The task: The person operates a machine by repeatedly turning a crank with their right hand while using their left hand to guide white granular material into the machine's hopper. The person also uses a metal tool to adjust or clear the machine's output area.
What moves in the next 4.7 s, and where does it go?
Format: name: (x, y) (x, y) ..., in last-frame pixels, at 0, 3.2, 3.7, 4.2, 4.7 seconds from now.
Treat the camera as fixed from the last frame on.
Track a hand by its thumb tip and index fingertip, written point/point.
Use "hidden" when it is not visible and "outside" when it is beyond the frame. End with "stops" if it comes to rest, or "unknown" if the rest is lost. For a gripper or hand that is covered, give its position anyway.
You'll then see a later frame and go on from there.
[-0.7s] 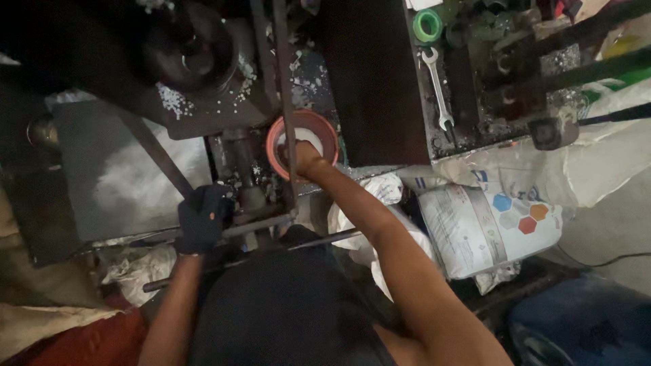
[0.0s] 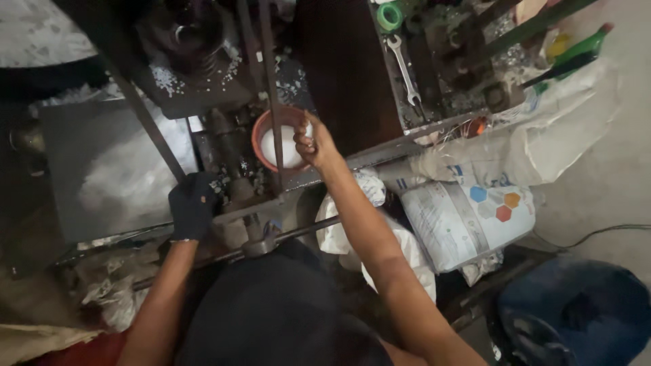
metal T-bar crank handle: (259, 247) (259, 247) (259, 247) (259, 247) (278, 243)
small granule scoop: (306, 132) (277, 157) hidden hidden hidden
left hand: (204, 178)/(213, 181) (214, 185)/(218, 192) (205, 186)/(209, 188) (208, 258)/(199, 248) (196, 282)/(190, 273)

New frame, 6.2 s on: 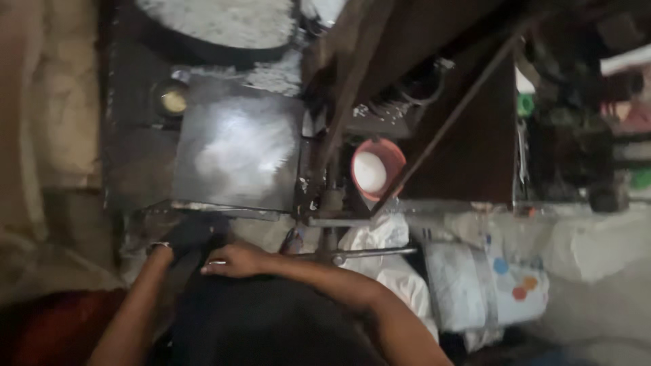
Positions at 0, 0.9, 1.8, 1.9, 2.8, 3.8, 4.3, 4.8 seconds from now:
metal T-bar crank handle: (328, 254) (343, 249) stops
steel mold block with pins: hidden (292, 111) (257, 135) (245, 143) (237, 149) (242, 142) (249, 152) (238, 156)
flat steel mold end plate: hidden hidden (264, 144) (252, 155) (253, 174) hidden hidden hidden
left hand: (219, 227)/(227, 221) (319, 137)/(313, 123) (259, 146)/(244, 121) (254, 155)/(231, 130) (221, 201)/(222, 181) (318, 133)/(316, 126) (256, 167)/(251, 127) (251, 174)/(234, 130)
right hand: (210, 273)/(211, 268) (369, 128)/(366, 127) (344, 176)/(341, 172) (319, 195)/(316, 188) (233, 184)/(272, 151) (354, 180)/(357, 176) (351, 177)/(354, 179) (328, 178)/(332, 180)

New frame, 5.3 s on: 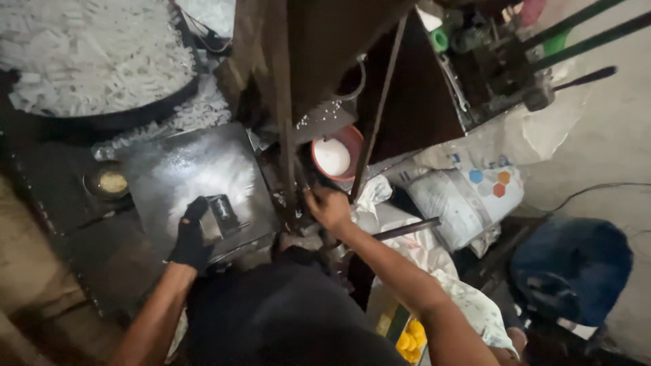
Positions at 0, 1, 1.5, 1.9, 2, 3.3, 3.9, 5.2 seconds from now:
steel mold block with pins: (217, 218) (239, 197) (239, 196) (208, 214) (202, 217) (204, 216) (198, 208) (199, 210)
left hand: (205, 202)/(216, 200) (254, 213)/(243, 180) (253, 209)/(245, 178) (215, 236)/(191, 184) (198, 213)/(180, 188) (176, 214)/(168, 205) (207, 237)/(160, 215) (265, 187)/(254, 174)
right hand: (305, 191)/(315, 198) (311, 192)/(316, 196) (311, 192)/(317, 194) (312, 205)/(312, 200) (283, 230)/(281, 226) (252, 220)/(248, 225) (169, 101)/(162, 109) (315, 198)/(319, 201)

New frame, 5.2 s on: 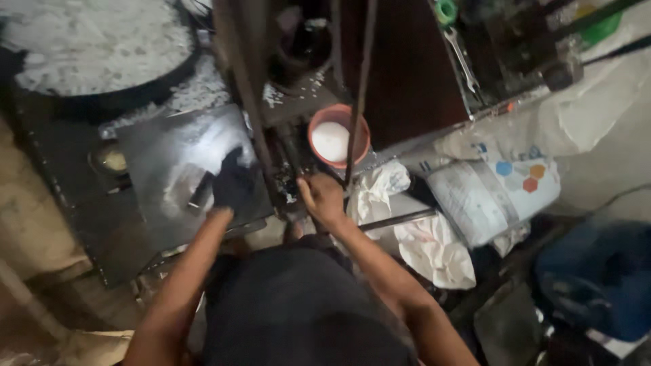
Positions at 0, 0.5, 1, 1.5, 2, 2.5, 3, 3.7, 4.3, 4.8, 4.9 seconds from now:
steel mold block with pins: (189, 187) (189, 187) (189, 187) (198, 182) (220, 139) (224, 109) (243, 105) (268, 124) stops
flat steel mold end plate: hidden hidden (220, 195) (207, 193) (227, 147) hidden hidden hidden hidden hidden hidden
left hand: (251, 168)/(241, 154) (254, 151)/(245, 141) (192, 229)/(180, 218) (196, 209)/(173, 176) (224, 161)/(205, 132) (237, 126)/(224, 112) (256, 119)/(249, 105) (210, 249)/(207, 242) (256, 271)/(247, 264) (241, 277)/(239, 270) (242, 277)/(240, 269)
right hand: (296, 183)/(301, 185) (301, 184)/(303, 182) (211, 200)/(231, 170) (213, 194)/(222, 185) (298, 168)/(304, 175) (297, 163)/(302, 175) (297, 160)/(303, 175) (327, 222)/(329, 213) (434, 195)/(419, 191) (414, 164)/(416, 180) (409, 166)/(414, 182)

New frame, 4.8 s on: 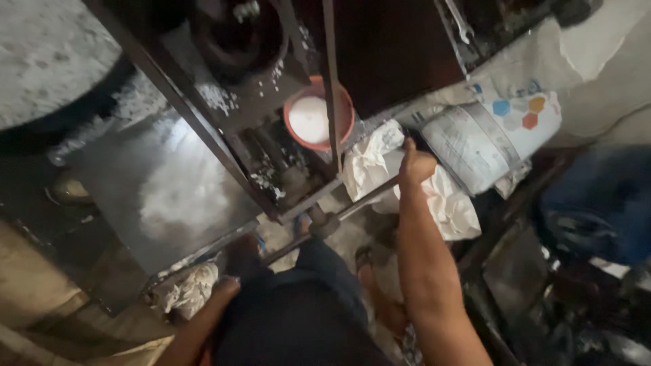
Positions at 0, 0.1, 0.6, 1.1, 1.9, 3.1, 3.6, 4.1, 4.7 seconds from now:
metal T-bar crank handle: (323, 225) (324, 228) (325, 229) (325, 237) (325, 237) (325, 237) (325, 237) (325, 237) (332, 237)
left hand: (247, 286)/(243, 278) (247, 286)/(244, 277) (248, 240)/(248, 214) (258, 188)/(267, 189) (258, 186)/(267, 186) (260, 189)/(267, 189) (252, 181)/(260, 186) (262, 242)/(243, 236) (275, 283)/(268, 278)
right hand: (410, 141)/(413, 157) (404, 143)/(411, 160) (399, 143)/(402, 150) outside outside outside outside outside (421, 155)/(419, 167)

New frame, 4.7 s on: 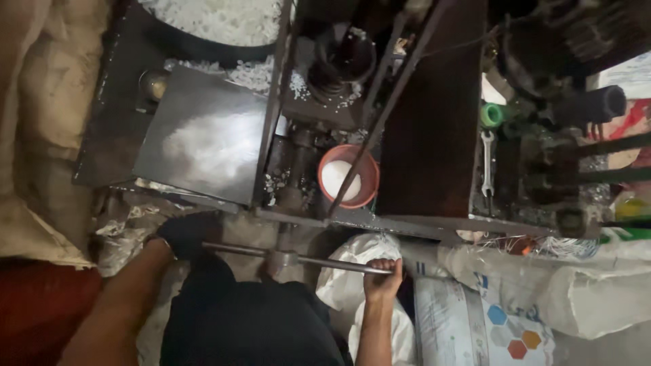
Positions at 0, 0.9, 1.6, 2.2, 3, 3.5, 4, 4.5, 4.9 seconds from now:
metal T-bar crank handle: (283, 259) (279, 237) (286, 253) (292, 250) stops
steel mold block with pins: (284, 126) hidden hidden hidden (203, 112) (206, 122) (212, 124) (212, 124) (224, 124)
flat steel mold end plate: hidden hidden hidden hidden (210, 127) (212, 144) (237, 143) hidden hidden
left hand: (211, 250)/(209, 243) (220, 246)/(216, 240) (210, 166)/(216, 172) (286, 123)/(286, 109) (192, 131)/(180, 108) (161, 166)/(166, 162) (235, 151)/(234, 138) (291, 122)/(294, 117) (245, 113)/(243, 114)
right hand: (403, 261)/(394, 268) (262, 273)/(260, 276) (216, 198)/(217, 201) (324, 135)/(319, 134) (214, 161)/(220, 153) (192, 149)/(237, 126) (247, 174)/(250, 168) (309, 172)/(313, 171) (306, 170)/(311, 169)

